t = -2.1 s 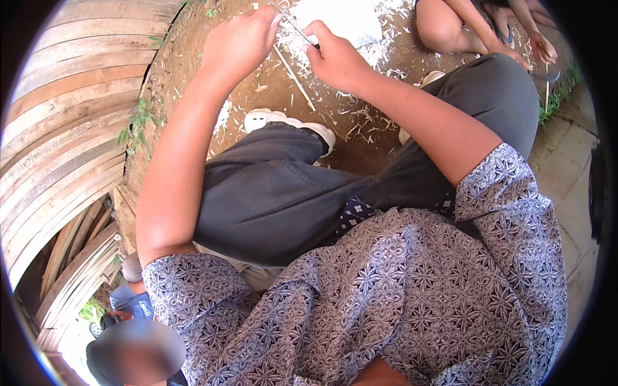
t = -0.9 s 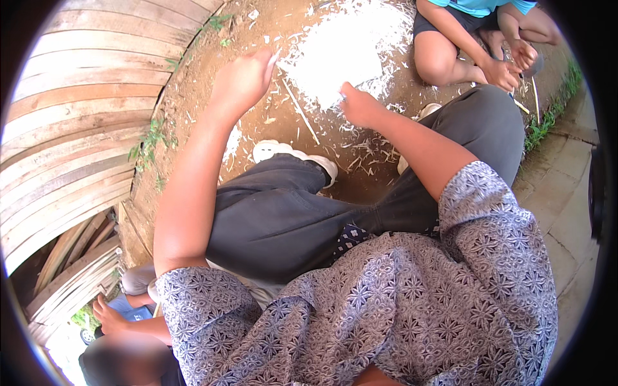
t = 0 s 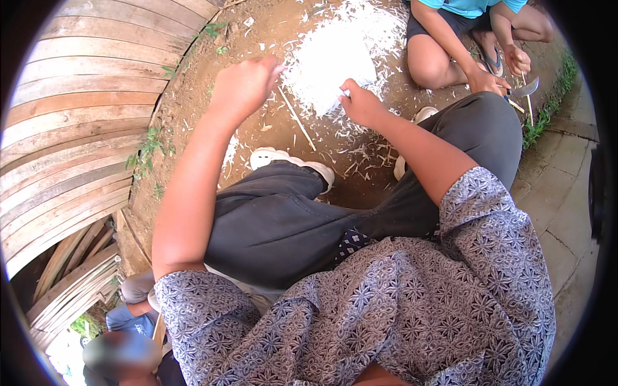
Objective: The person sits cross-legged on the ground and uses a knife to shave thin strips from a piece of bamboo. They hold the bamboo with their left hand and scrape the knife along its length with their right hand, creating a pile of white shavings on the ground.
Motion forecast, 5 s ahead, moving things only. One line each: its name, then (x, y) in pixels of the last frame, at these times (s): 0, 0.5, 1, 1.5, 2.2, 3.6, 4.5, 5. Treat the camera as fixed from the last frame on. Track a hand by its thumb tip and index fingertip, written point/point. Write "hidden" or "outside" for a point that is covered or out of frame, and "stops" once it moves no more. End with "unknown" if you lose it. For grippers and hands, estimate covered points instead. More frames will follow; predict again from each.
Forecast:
knife with curved blade and wooden handle: (342, 93) (311, 70) (346, 80) (307, 83) (308, 80) (319, 71) (308, 88) (337, 105)
left hand: (282, 70)/(267, 72) (286, 78)/(271, 79) (278, 75)/(266, 78) (289, 71)/(277, 73) (284, 64)/(271, 70) (291, 74)/(276, 78) (288, 77)/(278, 85) (287, 74)/(274, 82)
right hand: (340, 98)/(344, 90) (308, 83)/(313, 81) (335, 82)/(342, 74) (311, 95)/(318, 88) (310, 92)/(317, 85) (319, 88)/(324, 78) (310, 99)/(313, 90) (330, 108)/(333, 98)

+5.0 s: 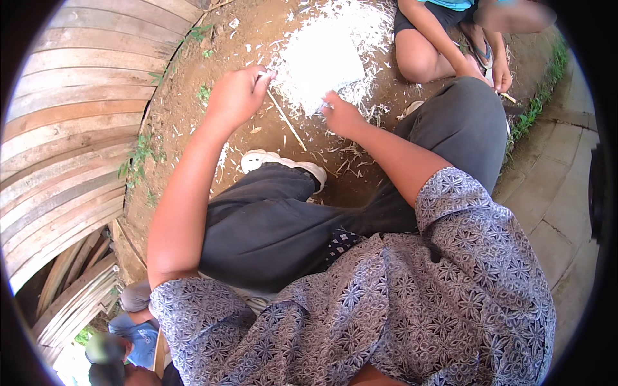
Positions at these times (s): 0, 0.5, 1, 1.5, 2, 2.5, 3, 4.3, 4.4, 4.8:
knife with curved blade and wooden handle: (325, 104) (292, 82) (321, 95) (315, 102) (310, 88) (303, 94) (328, 78) (293, 85) (296, 84) (289, 86)
thin pale bamboo strip: (287, 85) (285, 83) (286, 81) (282, 85) (271, 92) (265, 95) (281, 72) (278, 70) (281, 68) (279, 75)
left hand: (273, 76)/(260, 85) (275, 77)/(263, 85) (269, 75)/(259, 83) (265, 76)/(255, 82) (244, 72)/(240, 88) (228, 66)/(223, 84) (261, 59)/(248, 83) (272, 70)/(257, 72) (275, 71)/(259, 75) (276, 75)/(261, 81)
right hand: (318, 107)/(321, 97) (293, 95)/(296, 84) (317, 103)/(320, 94) (316, 107)/(319, 97) (307, 102)/(310, 106) (301, 111)/(306, 115) (318, 89)/(321, 88) (301, 98)/(297, 86) (301, 98)/(297, 86) (292, 97)/(288, 88)

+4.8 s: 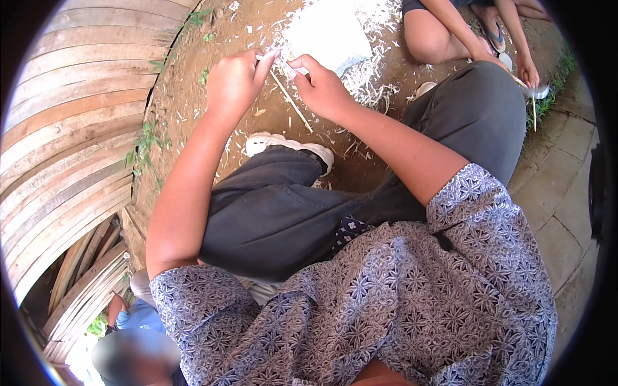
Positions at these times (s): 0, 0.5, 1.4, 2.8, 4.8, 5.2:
knife with curved blade and wooden handle: (292, 66) (312, 68) (292, 66) (295, 56) (343, 81) (291, 50)
thin pale bamboo strip: (280, 54) (274, 44) (279, 63) (287, 49) (300, 57) (285, 55)
left hand: (277, 54)/(261, 61) (266, 44)/(251, 63) (273, 59)/(263, 65) (283, 50)/(274, 55) (272, 43)/(266, 38) (268, 47)/(265, 41)
right hand: (296, 76)/(291, 67) (314, 75)/(314, 70) (299, 77)/(301, 71) (306, 77)/(295, 47) (338, 80)/(337, 72) (299, 70)/(301, 58)

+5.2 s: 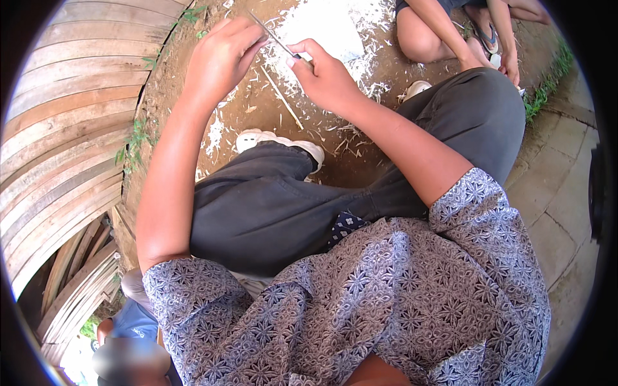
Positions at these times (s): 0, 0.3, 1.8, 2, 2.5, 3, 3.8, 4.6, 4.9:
right hand: (291, 65)/(294, 54) (296, 72)/(299, 60) (294, 61)/(296, 49) (300, 65)/(299, 53) (297, 61)/(292, 43) (301, 60)/(297, 44) (300, 59)/(297, 42) (298, 60)/(296, 45) (299, 62)/(298, 48)

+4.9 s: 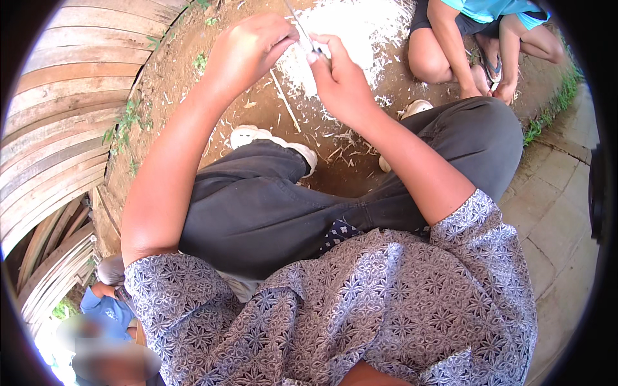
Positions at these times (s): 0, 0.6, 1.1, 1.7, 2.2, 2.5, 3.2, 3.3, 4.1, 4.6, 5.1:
knife with curved blade and wooden handle: (309, 41) (312, 40) (313, 42) (311, 37) (322, 43) (315, 54) (314, 59) (311, 42) (325, 69) (315, 37) (315, 36)
right hand: (315, 65)/(315, 50) (314, 57)/(316, 42) (312, 62)/(313, 40) (311, 57)/(311, 36) (322, 58)/(322, 43) (316, 70)/(319, 57) (320, 72)/(320, 62) (318, 61)/(318, 49) (327, 76)/(333, 67) (319, 54)/(318, 40) (320, 52)/(320, 38)

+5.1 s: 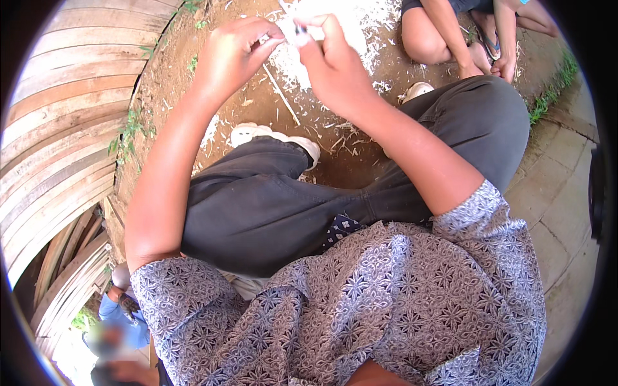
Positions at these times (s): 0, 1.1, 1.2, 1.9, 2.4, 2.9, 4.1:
knife with curved blade and wooden handle: (297, 27) (300, 40) (307, 22) (303, 50) (309, 49) (319, 15) (349, 18)
thin pale bamboo strip: (290, 39) (292, 42) (295, 43) (292, 42) (293, 44) (285, 28) (279, 90)
left hand: (277, 41)/(276, 35) (277, 40)/(276, 33) (278, 39)/(277, 32) (278, 38)/(274, 31) (276, 36)/(273, 30) (264, 20)/(262, 7) (306, 19)/outside
right hand: (304, 43)/(303, 29) (306, 53)/(307, 41) (306, 48)/(307, 38) (306, 60)/(306, 51) (310, 57)/(311, 48) (310, 29)/(314, 45) (314, 38)/(311, 39)

